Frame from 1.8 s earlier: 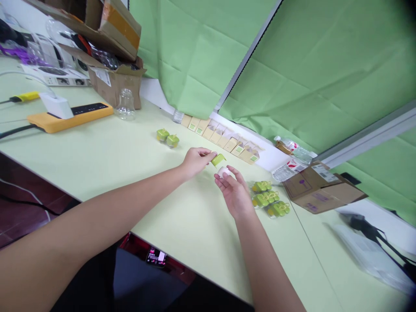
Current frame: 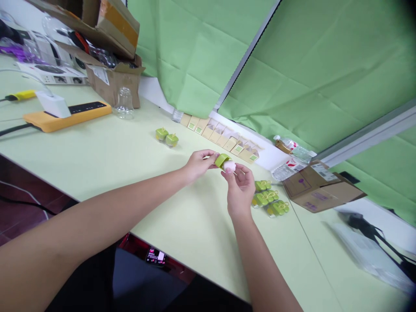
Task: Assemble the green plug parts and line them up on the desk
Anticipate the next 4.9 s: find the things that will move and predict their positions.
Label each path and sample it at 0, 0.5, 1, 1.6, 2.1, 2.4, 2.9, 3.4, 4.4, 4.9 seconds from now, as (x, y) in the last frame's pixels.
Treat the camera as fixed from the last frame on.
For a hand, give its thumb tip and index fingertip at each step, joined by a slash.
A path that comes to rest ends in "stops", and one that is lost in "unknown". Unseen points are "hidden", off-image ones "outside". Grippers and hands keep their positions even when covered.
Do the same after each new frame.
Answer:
green plug shell: (221, 160) (222, 160) (221, 162) (222, 163) (222, 165) (222, 164) (221, 166) (222, 164) (221, 164) (219, 182)
white plug insert: (229, 166) (229, 166) (226, 167) (228, 167) (228, 168) (229, 168) (228, 169) (228, 169) (227, 169) (219, 187)
left hand: (221, 153)/(220, 159) (222, 154)/(221, 159) (222, 154)/(220, 160) (224, 157)/(221, 164) (222, 158)/(221, 164) (222, 158)/(221, 164) (221, 161)/(221, 165) (222, 159)/(221, 165) (224, 162)/(222, 164) (223, 173)/(221, 174)
right hand: (229, 169)/(235, 166) (228, 170)/(235, 165) (225, 171)/(232, 163) (228, 172)/(232, 164) (227, 172)/(232, 164) (227, 173)/(232, 165) (227, 173)/(230, 166) (227, 172)/(233, 166) (233, 171)/(227, 169) (221, 176)/(219, 174)

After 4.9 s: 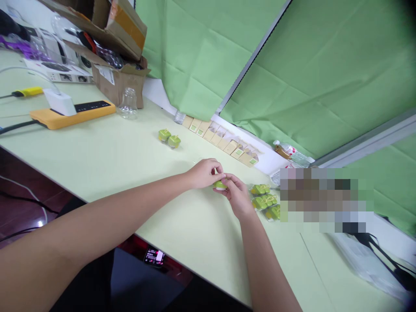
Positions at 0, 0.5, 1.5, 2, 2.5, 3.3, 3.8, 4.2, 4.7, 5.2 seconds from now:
green plug shell: (220, 185) (226, 178) (221, 177) (220, 178) (220, 177) (220, 173) (202, 160) (191, 152) (178, 143) (175, 142)
clear plastic plug cover: hidden (203, 168) (214, 179) (214, 181) (215, 178) (215, 174) hidden hidden hidden hidden
green plug with clear cover: (164, 135) (164, 135) (164, 135) (164, 135) (164, 135) (164, 135) (164, 135) (164, 135) (159, 130) (155, 126)
left hand: (224, 175)/(222, 177) (210, 150)/(209, 151) (218, 186)/(222, 178) (220, 189)/(224, 178) (221, 185)/(227, 175) (224, 178)/(228, 169) (191, 151)/(188, 150) (184, 148)/(184, 146) (183, 146)/(179, 139) (178, 144)/(177, 133)
right hand: (222, 178)/(219, 176) (229, 174)/(228, 173) (227, 175)/(224, 171) (226, 174)/(223, 171) (227, 173)/(224, 172) (228, 175)/(227, 171) (227, 175)/(226, 173) (225, 175)/(224, 174) stops

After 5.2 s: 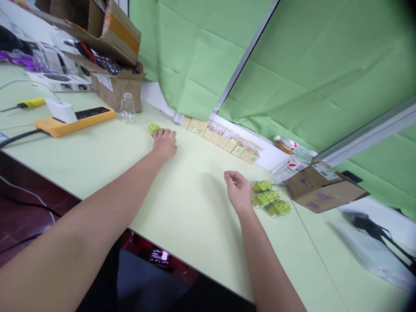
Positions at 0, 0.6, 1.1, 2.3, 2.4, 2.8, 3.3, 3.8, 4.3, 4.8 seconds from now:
green plug shell: hidden hidden hidden (235, 186) (233, 185) (217, 179) (230, 175) (223, 177) (217, 179) (219, 178)
clear plastic plug cover: hidden hidden hidden (231, 191) (229, 190) (215, 176) (200, 161) (195, 160) stops
left hand: (178, 146)/(176, 134) (187, 155)/(191, 150) (180, 151)/(185, 150) (199, 163)/(199, 158) (209, 172)/(212, 165) (219, 191)/(225, 172) (204, 167)/(205, 153) (217, 184)/(229, 176) (217, 188)/(231, 179) (217, 187)/(230, 179)
right hand: (226, 174)/(225, 175) (224, 175)/(222, 176) (222, 176)/(221, 177) (241, 184)/(241, 179) (237, 181)/(239, 180) (224, 174)/(224, 175) (229, 174)/(232, 174) (219, 179)/(217, 177) (218, 181)/(218, 183) (220, 183)/(222, 188)

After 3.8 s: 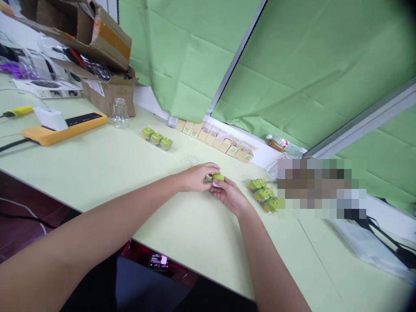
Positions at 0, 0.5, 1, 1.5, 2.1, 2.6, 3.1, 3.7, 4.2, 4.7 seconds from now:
green plug shell: (218, 178) (212, 180) (214, 178) (211, 175) (210, 170) (219, 172) (221, 175) (221, 175) (219, 172) (209, 165)
left hand: (213, 184)/(224, 176) (212, 188)/(226, 179) (213, 188)/(225, 178) (214, 185)/(220, 173) (213, 180)/(217, 166) (220, 181)/(227, 170) (222, 183)/(230, 172) (223, 184)/(229, 172) (221, 179)/(226, 167) (213, 175)/(214, 162)
right hand: (214, 180)/(213, 178) (213, 181)/(213, 184) (215, 183)/(217, 188) (220, 181)/(216, 180) (217, 184)/(219, 173) (219, 174)/(217, 172) (220, 173)/(218, 173) (221, 174)/(220, 175) (225, 173)/(222, 173) (227, 175)/(228, 176)

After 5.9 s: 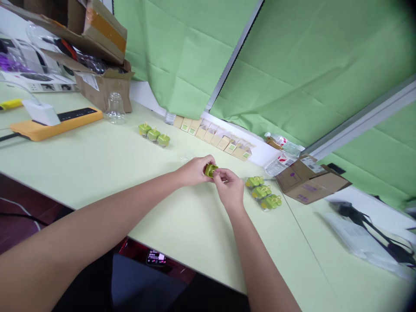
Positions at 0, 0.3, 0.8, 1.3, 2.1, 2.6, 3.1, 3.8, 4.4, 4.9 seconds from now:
green plug shell: (210, 170) (212, 173) (213, 175) (225, 168) (225, 168) (219, 169) stops
left hand: (216, 181)/(215, 169) (212, 179)/(218, 173) (211, 178)/(217, 176) (216, 168)/(217, 162) (217, 165)/(217, 169) (211, 163)/(212, 164) (208, 165)/(211, 162) (215, 170)/(217, 171) (212, 170)/(211, 170) (213, 166)/(213, 168)
right hand: (217, 173)/(215, 172) (216, 175)/(213, 174) (216, 173)/(213, 173) (225, 169)/(225, 167) (226, 169)/(225, 167) (221, 170)/(220, 169) (217, 172)/(217, 171) (220, 172)/(218, 171) (216, 170)/(217, 165) (216, 170)/(217, 164)

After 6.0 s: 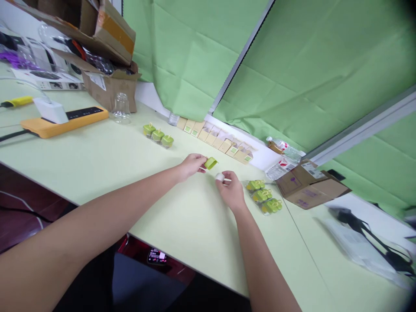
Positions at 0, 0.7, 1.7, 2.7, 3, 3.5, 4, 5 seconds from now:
green plug shell: (211, 163) (213, 165) (213, 167) (215, 169) (216, 167) (213, 169) (212, 168) (214, 184)
white plug insert: (220, 177) (224, 170) (219, 171) (220, 172) (221, 170) (218, 174) (217, 172) (214, 188)
left hand: (209, 160)/(209, 163) (212, 164)/(211, 165) (211, 164)/(211, 166) (212, 167)/(213, 168) (214, 165)/(213, 167) (213, 166)/(215, 168) (214, 168)/(216, 169) (216, 176)/(215, 177)
right hand: (218, 179)/(221, 174) (225, 172)/(228, 167) (217, 174)/(222, 168) (216, 177)/(222, 167) (218, 175)/(228, 166) (223, 174)/(219, 169) (223, 175)/(219, 169) (217, 177)/(215, 176)

